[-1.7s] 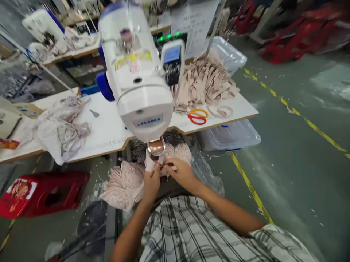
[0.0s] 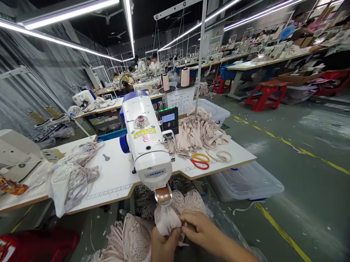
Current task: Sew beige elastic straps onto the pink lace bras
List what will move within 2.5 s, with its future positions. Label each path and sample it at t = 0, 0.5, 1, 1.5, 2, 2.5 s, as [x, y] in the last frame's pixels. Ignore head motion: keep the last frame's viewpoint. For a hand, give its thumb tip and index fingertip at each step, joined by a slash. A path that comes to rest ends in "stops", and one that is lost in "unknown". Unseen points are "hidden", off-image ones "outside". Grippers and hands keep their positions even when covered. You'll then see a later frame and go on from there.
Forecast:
pink lace bra: [168, 218] [176, 215] [181, 210] [182, 207] [182, 206] [178, 221]
left hand: [179, 228]/[180, 238] [178, 224]/[179, 225] [188, 227]/[188, 218] [188, 223]/[187, 219] [189, 220]/[187, 220] [141, 230]/[156, 201]
right hand: [184, 231]/[184, 235] [190, 221]/[185, 217] [194, 222]/[189, 218] [193, 225]/[192, 225] [190, 221]/[188, 223] [182, 211]/[178, 212]

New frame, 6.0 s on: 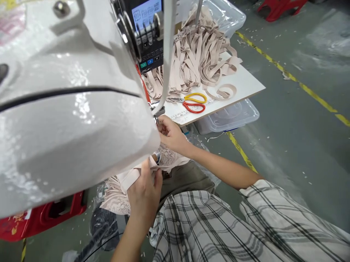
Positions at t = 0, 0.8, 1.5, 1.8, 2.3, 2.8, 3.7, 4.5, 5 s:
pink lace bra: [159, 160] [162, 164] [161, 172] [166, 168] [163, 174] [172, 161] [165, 171] [165, 169] [162, 170]
red and yellow scissors: [192, 102] [192, 102] [192, 102] [192, 102] [192, 102] [192, 102] [187, 178] [187, 179] [180, 179]
left hand: [157, 169]/[145, 152] [181, 183]/[158, 168] [158, 174]/[164, 183] [159, 176]/[164, 188] [162, 182]/[163, 194] [158, 173]/[157, 184] [152, 174]/[157, 183] [152, 178]/[158, 181] [150, 174]/[153, 183]
right hand: [152, 132]/[150, 122] [168, 162]/[168, 156] [164, 170]/[159, 168] [164, 177]/[160, 168] [167, 183]/[167, 180] [179, 139]/[173, 137] [189, 187]/[181, 177] [190, 184]/[181, 177] [179, 190]/[171, 177]

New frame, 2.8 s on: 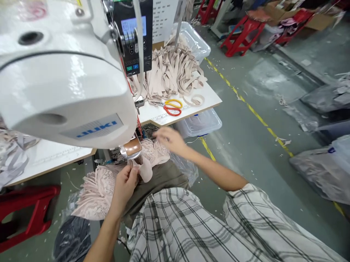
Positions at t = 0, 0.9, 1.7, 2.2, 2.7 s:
pink lace bra: [151, 154] [144, 162] [144, 161] [141, 161] [141, 161]
red and yellow scissors: [171, 107] [163, 171] [162, 172] [155, 173] [153, 172]
left hand: [137, 165]/[136, 176] [132, 166]/[137, 174] [132, 170]/[137, 172] [130, 165]/[132, 175] [128, 166]/[131, 176]
right hand: [158, 136]/[153, 134] [164, 176]/[158, 168] [165, 174]/[158, 169] [156, 180]/[150, 169] [156, 174]/[149, 168]

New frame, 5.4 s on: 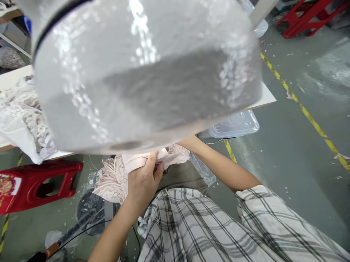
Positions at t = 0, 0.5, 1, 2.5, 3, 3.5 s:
pink lace bra: [156, 156] [157, 156] [165, 154] [171, 157] [204, 171] [203, 173]
left hand: [160, 162]/[155, 147] [160, 162]/[154, 147] [160, 165]/[156, 147] [159, 166]/[145, 146] unknown

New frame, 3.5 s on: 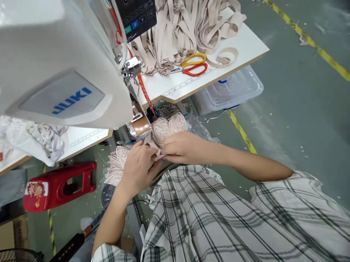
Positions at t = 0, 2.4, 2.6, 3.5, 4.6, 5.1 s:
pink lace bra: [163, 137] [175, 133] [168, 132] [163, 135] hidden hidden
pink lace bra: [120, 162] [120, 162] [120, 162] [127, 180] [182, 138] [181, 146]
left hand: [158, 160]/[161, 153] [146, 144]/[144, 136] [165, 149]/[163, 139] [136, 180]/[137, 192] [170, 137]/[168, 129] [166, 142]/[172, 136]
right hand: [163, 156]/[167, 158] [278, 78]/[250, 85] [206, 109]/[213, 100] [157, 187]/[156, 173] [189, 31]/[192, 29] [190, 27]/[189, 28]

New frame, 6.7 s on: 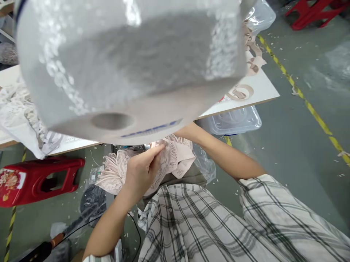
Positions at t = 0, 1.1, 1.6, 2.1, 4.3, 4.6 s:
left hand: [159, 155]/[164, 147] [157, 146]/[161, 143] [153, 150]/[157, 146] [148, 151]/[152, 146] [149, 146]/[152, 140] [146, 147]/[150, 142]
right hand: [154, 121]/[160, 123] [159, 120]/[160, 122] [157, 120]/[155, 118] [156, 120]/[154, 119] [156, 119]/[153, 116] [157, 118]/[154, 115]

